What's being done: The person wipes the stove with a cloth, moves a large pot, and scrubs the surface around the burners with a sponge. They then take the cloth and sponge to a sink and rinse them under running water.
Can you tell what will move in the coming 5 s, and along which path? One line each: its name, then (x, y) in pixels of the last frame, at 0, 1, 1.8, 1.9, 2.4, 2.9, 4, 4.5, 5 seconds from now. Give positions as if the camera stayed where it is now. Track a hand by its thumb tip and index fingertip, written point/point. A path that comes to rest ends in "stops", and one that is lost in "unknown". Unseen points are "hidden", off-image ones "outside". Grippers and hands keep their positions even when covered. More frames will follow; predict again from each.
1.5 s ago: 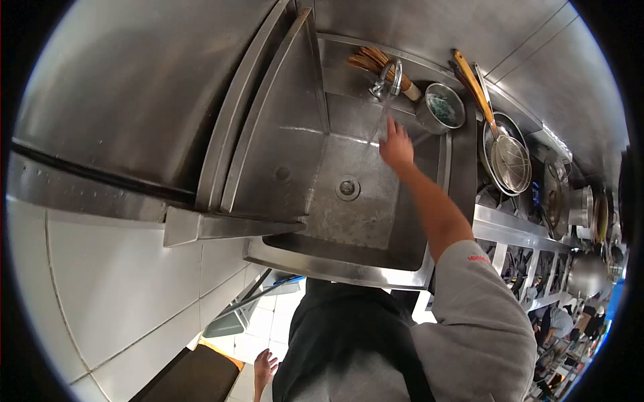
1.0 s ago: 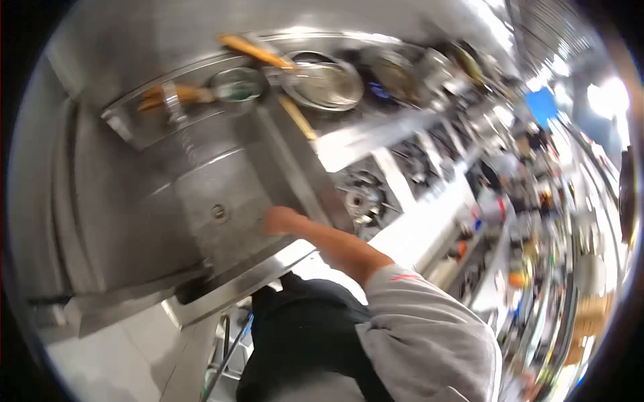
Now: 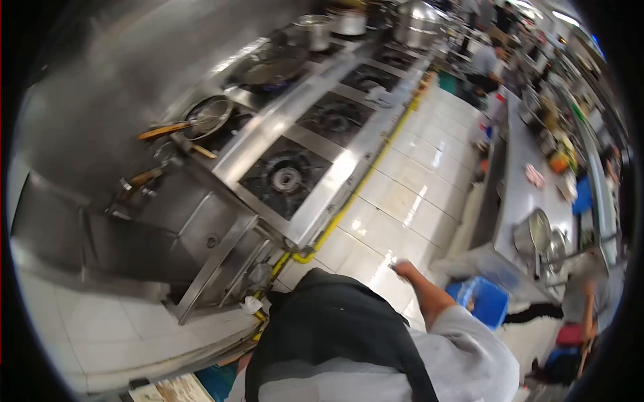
pink cloth: (534, 177) (534, 177) (534, 177) (534, 177) (534, 177) (534, 177) (536, 172) (523, 122) (522, 145)
left hand: (260, 354)/(254, 345) (305, 257)/(307, 259) (362, 211)/(364, 219) (361, 209)/(362, 217) (375, 207)/(375, 206) (367, 198)/(360, 204) (400, 139)/(396, 146) (438, 136)/(431, 143) (422, 143)/(417, 151)
right hand: (389, 265)/(394, 270) (431, 320)/(424, 328) (409, 342)/(404, 350) (410, 341)/(405, 349) (439, 293)/(446, 292) (457, 296)/(451, 301) (534, 166)/(540, 167) (518, 121)/(523, 119) (517, 143)/(523, 141)

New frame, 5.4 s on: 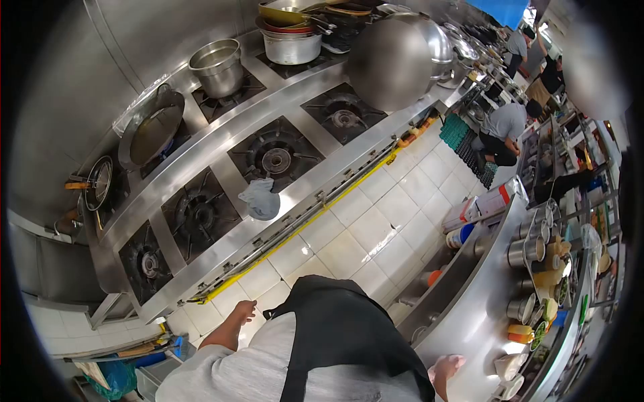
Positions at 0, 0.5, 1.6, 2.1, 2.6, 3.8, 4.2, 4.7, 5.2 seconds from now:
grey cloth: (261, 199) (261, 199) (261, 199) (261, 199) (261, 199) (151, 228) (126, 236) (135, 298) (181, 276)
left hand: (257, 302)/(255, 304) (262, 284)/(263, 286) (264, 271)/(266, 276) (293, 296)/(294, 301) (292, 255)/(286, 255) (166, 220)/(154, 219) (130, 232)/(124, 234) (140, 301)/(138, 302) (193, 274)/(191, 279)
right hand: (448, 356)/(458, 356) (444, 342)/(464, 339) (384, 177)/(383, 175) (332, 31)/(344, 25) (312, 41)/(329, 29) (364, 224)/(370, 226) (355, 222)/(363, 227) (368, 239)/(372, 246) (379, 291)/(385, 290)

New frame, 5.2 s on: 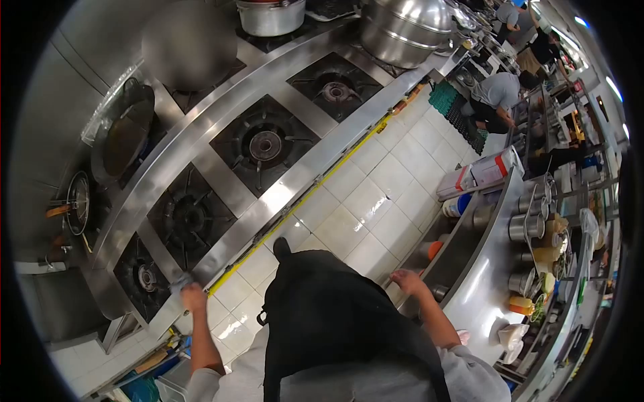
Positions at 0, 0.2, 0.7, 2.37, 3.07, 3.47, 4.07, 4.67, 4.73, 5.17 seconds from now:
pink cloth: (462, 337) (462, 337) (462, 337) (504, 171) (451, 50) hidden hidden hidden hidden hidden
grey cloth: (182, 286) (252, 244) (398, 252) (360, 112) (341, 63) (340, 31) (349, 22) (350, 33) (349, 32) (339, 29)
left hand: (194, 284)/(193, 288) (259, 256)/(260, 262) (396, 234)/(390, 227) (360, 90)/(370, 95) (344, 37)/(347, 40) (339, 14)/(342, 15) (348, 0)/outside (349, 6)/(348, 5) (349, 6)/(348, 6) (355, 13)/(355, 21)
right hand: (390, 277)/(394, 275) (394, 275)/(396, 272) (431, 236)/(416, 232) (501, 155)/(504, 145) (459, 39)/(451, 40) (445, 48)/(446, 43) (451, 47)/(450, 44) (454, 36)/(448, 37) (454, 35)/(448, 36) (452, 31)/(446, 32)

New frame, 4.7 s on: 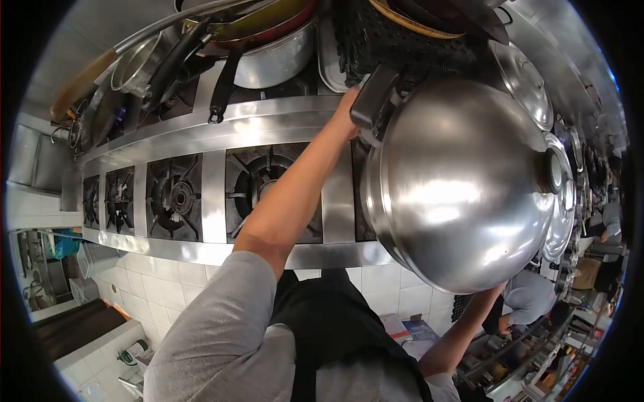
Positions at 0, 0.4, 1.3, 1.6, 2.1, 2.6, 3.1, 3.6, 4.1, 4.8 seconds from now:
pink cloth: hidden hidden hidden hidden hidden (356, 225) (232, 208) (183, 171) (174, 153) (325, 302)
grey cloth: (366, 126) (329, 121) (321, 139) (293, 166) (199, 213) hidden hidden hidden hidden (228, 256)
large steel steamer pot with domed lid: (461, 184) (455, 196) (443, 206) (432, 214) (369, 229) (223, 253) (154, 241) (127, 212) (122, 190) (128, 190)
left hand: (378, 87)/(384, 85) (344, 118)/(351, 128) (336, 132)/(343, 155) (310, 153)/(319, 171) (207, 207)/(226, 207) (133, 269)/(141, 260) (109, 275)/(114, 271) (96, 249)/(101, 248) (92, 231)/(97, 228) (234, 257)/(236, 253)
right hand: (510, 259)/(507, 246) (515, 252)/(511, 239) (495, 263)/(490, 252) (494, 259)/(488, 247) (479, 238)/(474, 225) (357, 213)/(343, 222) (227, 180)/(227, 186) (183, 142)/(180, 152) (174, 125)/(177, 136) (311, 284)/(320, 289)

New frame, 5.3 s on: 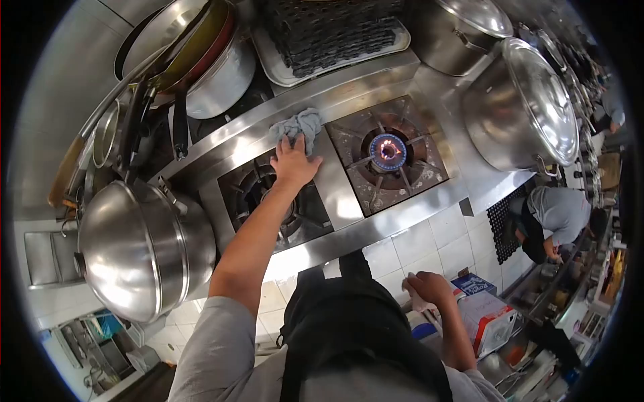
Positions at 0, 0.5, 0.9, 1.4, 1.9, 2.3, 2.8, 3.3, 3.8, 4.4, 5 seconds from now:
pink cloth: (419, 295) (415, 276) (297, 279) outside outside stops
small steel soap pot: hidden hidden hidden hidden hidden hidden (77, 216) (77, 216) (77, 216) (83, 212) (83, 291)
green scouring sponge: hidden hidden hidden hidden hidden hidden hidden hidden hidden (83, 215) (82, 292)
left hand: (318, 158)/(299, 135) (324, 176)/(310, 150) (280, 326)/(261, 305) outside outside (233, 396)/(236, 392) (233, 378)/(240, 374) (175, 377)/(180, 375) (161, 360)/(167, 359) (150, 365)/(155, 365) (156, 360)/(159, 359)
right hand: (409, 282)/(414, 284) (412, 263)/(411, 267) (275, 310)/(276, 311) (248, 383)/(244, 373) (222, 377)/(219, 366) (172, 364)/(172, 355) (153, 356)/(155, 349) (113, 327)/(115, 321) (71, 238)/(78, 235) (85, 217)/(87, 218) (85, 296)/(85, 298)

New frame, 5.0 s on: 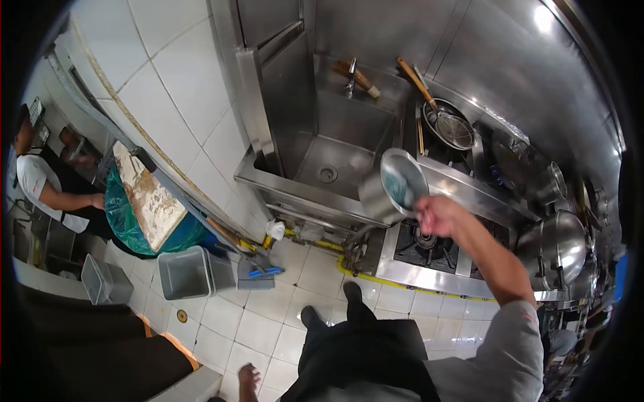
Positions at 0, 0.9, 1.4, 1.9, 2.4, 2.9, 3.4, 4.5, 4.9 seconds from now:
small steel soap pot: (395, 186) (474, 374) (497, 378) (531, 360) (550, 347) (557, 330) (562, 304) (552, 277) (556, 277)
green scouring sponge: (399, 187) (473, 374) (498, 375) (531, 357) (551, 345) (562, 327) (570, 307) (569, 289) (570, 266)
left hand: (251, 365)/(253, 363) (383, 344)/(383, 340) (420, 322)/(417, 320) (534, 330)/(526, 331) (552, 339)/(548, 336) (561, 325)/(558, 320) (565, 299)/(559, 296) (552, 281)/(546, 282) (559, 299)/(554, 300)
right hand: (418, 206)/(423, 208) (464, 389)/(462, 388) (488, 388)/(485, 387) (525, 371)/(522, 372) (553, 355)/(552, 356) (559, 335)/(560, 333) (573, 303)/(571, 303) (568, 293)/(569, 289) (570, 269)/(569, 267)

